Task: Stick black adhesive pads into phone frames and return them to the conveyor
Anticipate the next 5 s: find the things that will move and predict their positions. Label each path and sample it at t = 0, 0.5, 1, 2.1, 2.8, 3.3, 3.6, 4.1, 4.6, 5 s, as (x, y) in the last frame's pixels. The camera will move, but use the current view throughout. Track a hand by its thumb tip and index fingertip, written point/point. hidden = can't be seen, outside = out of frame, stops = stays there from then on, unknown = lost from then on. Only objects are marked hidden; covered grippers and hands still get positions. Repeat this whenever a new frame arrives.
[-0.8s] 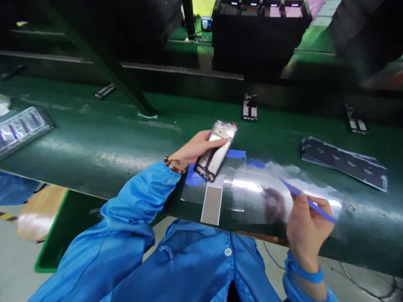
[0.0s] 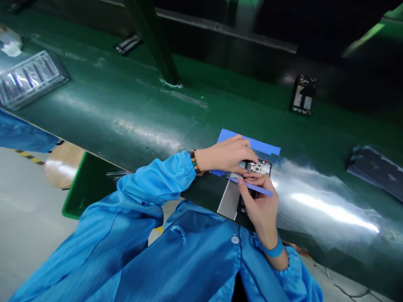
blue tweezers: (252, 186) (304, 190) (296, 181) (265, 190) (277, 202) (278, 202) (277, 202) (278, 202) (290, 229) (289, 227)
black phone frame: (253, 186) (254, 190) (255, 192) (256, 196) (265, 195) stops
left hand: (248, 171)/(257, 165) (252, 178)/(263, 165) (255, 175)/(263, 169) (233, 202)/(236, 194) (237, 204)/(241, 194) (237, 203)/(242, 195) (237, 202)/(242, 195) (235, 202)/(243, 194) (248, 223)/(250, 220) (248, 220)/(250, 219)
right hand: (240, 180)/(248, 187) (288, 179)/(302, 190) (283, 175)/(296, 183) (255, 185)/(265, 190) (266, 193)/(276, 201) (267, 194)/(277, 203) (267, 193)/(276, 201) (268, 194)/(278, 203) (277, 220)/(289, 230) (276, 218)/(286, 225)

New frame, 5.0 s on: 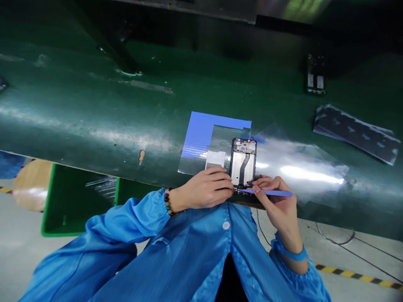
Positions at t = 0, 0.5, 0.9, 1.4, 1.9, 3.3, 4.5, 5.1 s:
blue tweezers: (266, 192) (373, 159) (360, 137) (378, 168) (334, 179) (299, 173) (280, 169) (299, 171)
clear sheet of black pads: (357, 134) (357, 134) (353, 133) (329, 159) (300, 176) (310, 179) stops
black adhesive pad: hidden hidden hidden hidden (273, 169) (260, 158) (246, 154) (246, 160)
left hand: (230, 196)/(232, 194) (231, 195)/(232, 194) (230, 193)/(234, 192) (234, 190)/(237, 188) (266, 187)/(261, 174) (241, 150)/(246, 140) (241, 152)/(247, 146) (236, 212)/(245, 191)
right hand: (254, 187)/(264, 192) (379, 156)/(358, 155) (331, 140)/(344, 137) (344, 168)/(348, 167) (336, 185)/(337, 172) (288, 164)/(297, 173) (270, 158)/(276, 169) (291, 160)/(297, 170)

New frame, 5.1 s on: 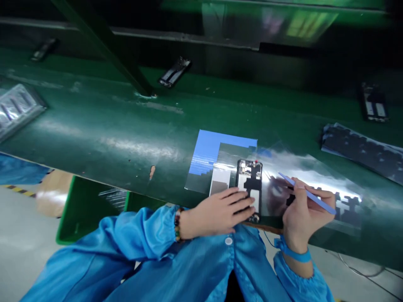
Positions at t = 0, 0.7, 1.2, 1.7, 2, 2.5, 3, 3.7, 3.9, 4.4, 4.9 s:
blue tweezers: (307, 194) (314, 195) (311, 195) (311, 192) (313, 191) (268, 192) (228, 180) (286, 174) (282, 173) stops
black phone frame: (249, 190) (263, 76) (267, 83) stops
black phone frame: (175, 71) (175, 71) (188, 67) (201, 77) (244, 172) (234, 184) (234, 184) (239, 189) (242, 187) stops
black adhesive pad: (253, 179) (267, 72) (268, 79) stops
left hand: (242, 233)/(252, 211) (244, 92)/(254, 88) (197, 76)/(183, 64) (193, 63)/(196, 82) (251, 163)/(257, 135) (228, 160)/(226, 159) (204, 202)/(208, 188) (234, 168)/(235, 167) (244, 168)/(250, 164) (242, 169)/(249, 165) (242, 170)/(244, 170)
right hand: (298, 182)/(306, 192) (309, 184)/(312, 192) (302, 184)/(305, 189) (305, 182)/(308, 188) (310, 183)/(310, 187) (255, 187)/(269, 194) (219, 176)/(228, 182) (272, 167)/(285, 175) (269, 166)/(281, 174) stops

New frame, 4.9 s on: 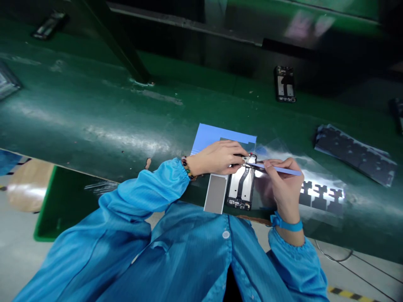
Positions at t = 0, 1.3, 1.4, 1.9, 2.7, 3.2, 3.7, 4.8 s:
blue tweezers: (277, 169) (340, 199) (328, 195) (281, 183) (277, 179) (277, 180) (282, 188) (258, 189)
black adhesive pad: hidden (300, 183) (287, 180) (247, 169) stops
left hand: (241, 165)/(242, 165) (269, 212)/(275, 195) (262, 190)/(264, 179) (239, 164)/(247, 153) (239, 164)/(247, 154) (240, 165)/(246, 159) (230, 173)/(236, 168) (217, 188)/(222, 182)
right hand: (267, 163)/(276, 170) (328, 189)/(341, 200) (317, 186)/(331, 198) (272, 173)/(283, 185) (270, 170)/(282, 181) (269, 170)/(280, 182) (273, 181)/(283, 187) (248, 186)/(260, 191)

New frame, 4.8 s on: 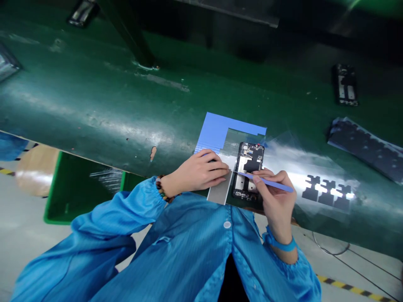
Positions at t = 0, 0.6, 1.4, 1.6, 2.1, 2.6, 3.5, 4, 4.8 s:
blue tweezers: (266, 181) (261, 182) (273, 192) (261, 181) (260, 179) (274, 185) (286, 202) (318, 205) (301, 198)
black phone frame: (248, 171) (248, 171) (248, 171) (248, 171) (248, 171) (248, 171) (249, 172) (274, 175) (256, 54)
black adhesive pad: (251, 161) (251, 161) (251, 161) (251, 161) (251, 161) (251, 161) (252, 163) (273, 164) (258, 49)
left hand: (223, 179)/(228, 173) (226, 179)/(230, 175) (225, 179)/(231, 176) (224, 177)/(229, 172) (225, 178)/(229, 172) (226, 176)/(229, 170) (235, 202)/(236, 199) (245, 181)/(251, 184) (208, 80)/(205, 74)
right hand: (256, 178)/(268, 184) (250, 177)/(260, 182) (259, 187)/(272, 194) (250, 176)/(260, 182) (249, 175)/(259, 180) (260, 180)/(273, 187) (270, 193)/(283, 200) (305, 192)/(317, 204) (291, 190)/(297, 190)

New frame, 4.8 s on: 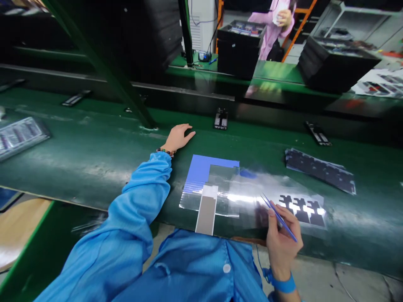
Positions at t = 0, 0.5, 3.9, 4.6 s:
blue tweezers: (280, 219) (288, 216) hidden (239, 164)
right hand: (270, 212)/(276, 211) (279, 211)/(279, 209) unknown

